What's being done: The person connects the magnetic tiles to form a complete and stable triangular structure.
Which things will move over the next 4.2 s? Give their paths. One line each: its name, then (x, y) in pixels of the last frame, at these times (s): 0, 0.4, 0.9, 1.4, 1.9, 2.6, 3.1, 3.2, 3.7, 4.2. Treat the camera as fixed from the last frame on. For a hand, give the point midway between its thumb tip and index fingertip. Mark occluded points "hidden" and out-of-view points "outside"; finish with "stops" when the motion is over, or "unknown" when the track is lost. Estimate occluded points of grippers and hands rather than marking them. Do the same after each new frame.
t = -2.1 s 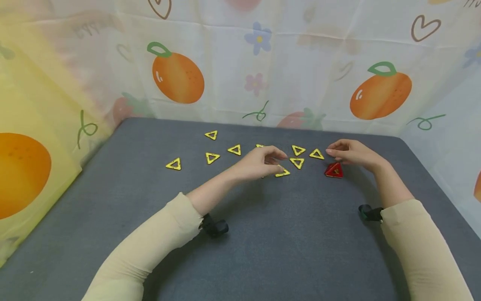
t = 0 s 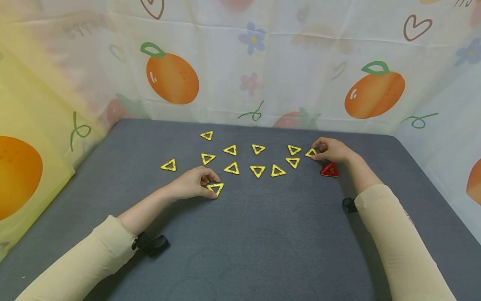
yellow and red triangular magnetic tile: (311, 153) (312, 153) (313, 153) (306, 136) (268, 166) (250, 212) stops
right hand: (306, 152) (307, 152) (309, 152) (301, 135) (262, 163) (244, 207) (244, 210) stops

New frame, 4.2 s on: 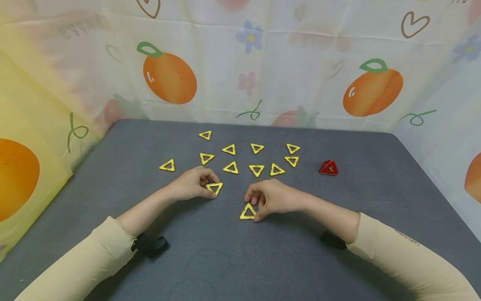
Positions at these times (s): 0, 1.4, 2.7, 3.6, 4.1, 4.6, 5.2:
yellow and red triangular magnetic tile: (215, 189) (237, 200) (242, 207) stops
left hand: (214, 189) (236, 202) (239, 211) stops
right hand: (245, 211) (246, 212) (247, 212) (252, 192) (276, 156) (287, 156) (287, 159)

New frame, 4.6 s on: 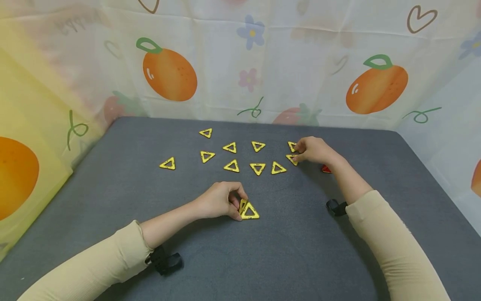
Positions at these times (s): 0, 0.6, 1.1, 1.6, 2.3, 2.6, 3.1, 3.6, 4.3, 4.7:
yellow and red triangular magnetic tile: (292, 159) (293, 159) (293, 158) (293, 158) (293, 155) (290, 152) (276, 168) (266, 190) (260, 204) (259, 205)
right hand: (289, 155) (288, 158) (289, 158) (289, 158) (288, 153) (286, 152) (275, 166) (263, 186) (257, 202) (256, 204)

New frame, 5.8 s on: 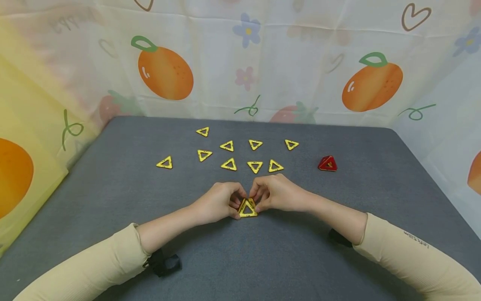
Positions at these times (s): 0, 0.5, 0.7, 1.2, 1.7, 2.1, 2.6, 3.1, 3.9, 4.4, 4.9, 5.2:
right hand: (248, 205) (247, 205) (247, 205) (248, 206) (247, 206) (248, 206) (251, 196) (270, 146) (283, 138) (285, 143) stops

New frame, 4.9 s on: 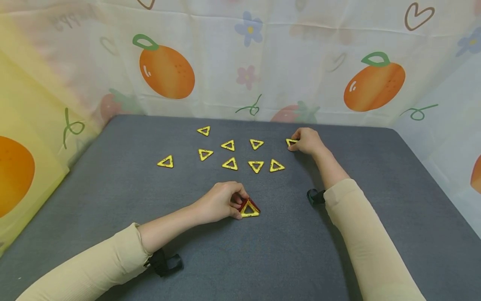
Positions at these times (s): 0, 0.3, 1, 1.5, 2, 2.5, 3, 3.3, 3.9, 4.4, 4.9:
yellow and red triangular magnetic tile: (292, 143) (291, 143) (288, 134) (271, 145) (255, 175) (250, 202) (249, 209) stops
right hand: (286, 143) (286, 143) (282, 131) (268, 146) (252, 175) (249, 198) (246, 208) (246, 207) (249, 209) stops

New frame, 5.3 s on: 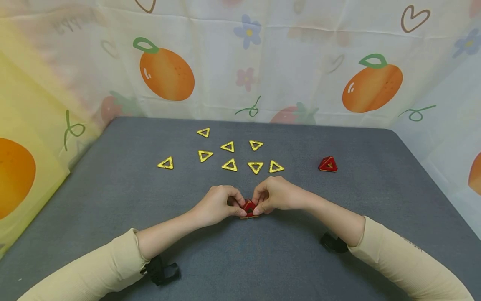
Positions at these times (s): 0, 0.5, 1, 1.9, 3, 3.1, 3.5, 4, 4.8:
yellow and red triangular magnetic tile: (246, 207) (249, 201) (267, 172) (301, 154) (302, 159) (302, 159) (300, 160) (300, 160) hidden
yellow and red triangular magnetic tile: (249, 216) (252, 211) (270, 179) (304, 159) (305, 166) (305, 166) (304, 165) (304, 165) hidden
yellow and red triangular magnetic tile: (253, 206) (256, 201) (273, 171) (307, 152) (308, 158) (308, 157) (307, 158) (307, 158) hidden
yellow and red triangular magnetic tile: (250, 211) (253, 205) (271, 174) (305, 155) (305, 162) (305, 162) (304, 161) (304, 161) hidden
left hand: (241, 211) (245, 205) (262, 175) (296, 153) (295, 160) (295, 160) (293, 156) (269, 145) (228, 163)
right hand: (249, 210) (254, 205) (269, 176) (303, 155) (303, 160) (303, 160) (304, 154) (298, 137) (271, 155)

